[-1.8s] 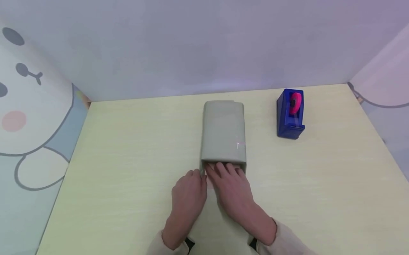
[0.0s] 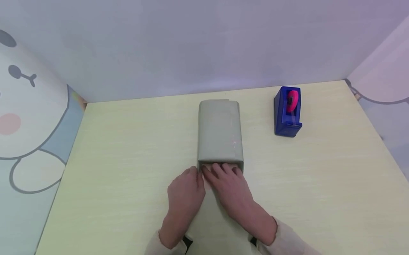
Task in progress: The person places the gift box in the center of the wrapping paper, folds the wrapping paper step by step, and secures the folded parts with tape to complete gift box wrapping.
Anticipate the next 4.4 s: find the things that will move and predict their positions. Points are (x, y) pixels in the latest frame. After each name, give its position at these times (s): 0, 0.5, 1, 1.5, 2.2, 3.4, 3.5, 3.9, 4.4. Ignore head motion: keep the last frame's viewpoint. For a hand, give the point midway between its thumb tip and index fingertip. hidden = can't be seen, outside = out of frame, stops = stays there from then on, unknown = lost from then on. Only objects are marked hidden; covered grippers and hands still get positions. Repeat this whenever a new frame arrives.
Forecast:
left hand: (198, 181) (197, 177) (198, 180) (201, 193) (201, 193) (200, 168) (201, 168) stops
right hand: (211, 177) (212, 177) (211, 174) (212, 179) (212, 180) (211, 180) (210, 181) (204, 186) (212, 179)

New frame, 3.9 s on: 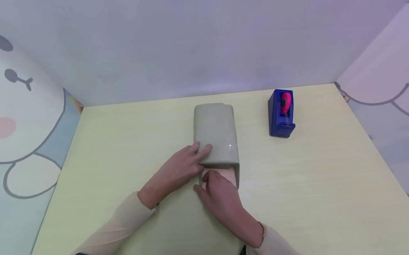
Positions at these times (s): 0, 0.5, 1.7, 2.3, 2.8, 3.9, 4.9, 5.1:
left hand: (199, 168) (200, 166) (203, 156) (205, 157) (209, 155) (214, 160) (210, 157) (211, 155)
right hand: (202, 186) (209, 180) (218, 177) (210, 188) (215, 179) (214, 175) (209, 183) (213, 184)

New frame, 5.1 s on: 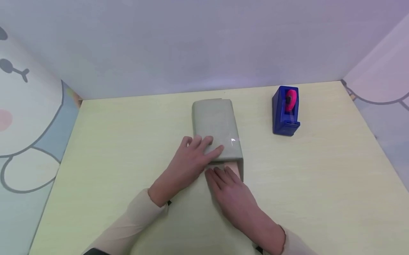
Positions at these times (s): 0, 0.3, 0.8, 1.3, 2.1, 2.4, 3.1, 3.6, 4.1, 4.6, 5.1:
left hand: (213, 153) (213, 153) (215, 154) (216, 157) (213, 152) (212, 152) (221, 151) stops
right hand: (215, 183) (228, 192) (217, 176) (220, 170) (243, 184) (244, 182) (236, 180) (230, 172) (230, 174) (227, 175) (225, 174)

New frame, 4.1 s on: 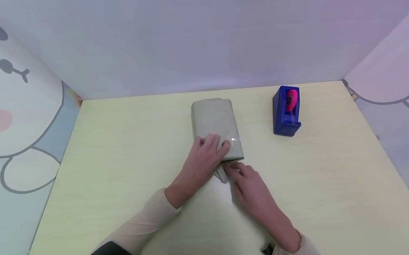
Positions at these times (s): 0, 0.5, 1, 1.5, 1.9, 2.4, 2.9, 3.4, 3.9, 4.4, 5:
right hand: (230, 175) (227, 175) (225, 175) (227, 177) (238, 172) (242, 163) (246, 161) (245, 161) (243, 162) (241, 161) (242, 164)

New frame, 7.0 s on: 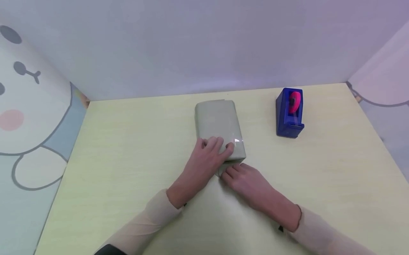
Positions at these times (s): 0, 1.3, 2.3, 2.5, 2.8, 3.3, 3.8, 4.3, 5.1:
left hand: (222, 151) (219, 153) (223, 156) (223, 158) stops
right hand: (230, 177) (229, 168) (232, 161) (231, 156) (228, 157) (238, 151) (307, 118) (298, 121) (300, 128)

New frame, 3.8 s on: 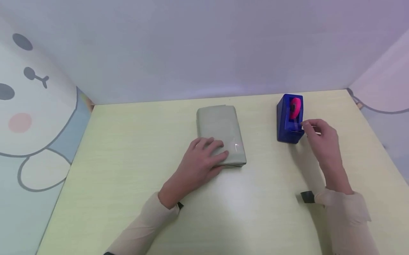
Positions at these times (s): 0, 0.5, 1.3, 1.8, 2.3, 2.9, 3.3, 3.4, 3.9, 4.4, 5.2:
piece of clear tape: hidden hidden (297, 128) (296, 136) (283, 153) (225, 166) (224, 166) (224, 166) hidden hidden hidden
right hand: (307, 123) (299, 126) (300, 133) (294, 141) (280, 158) (227, 173) (225, 171) (225, 171) (225, 172) (224, 171) (234, 167)

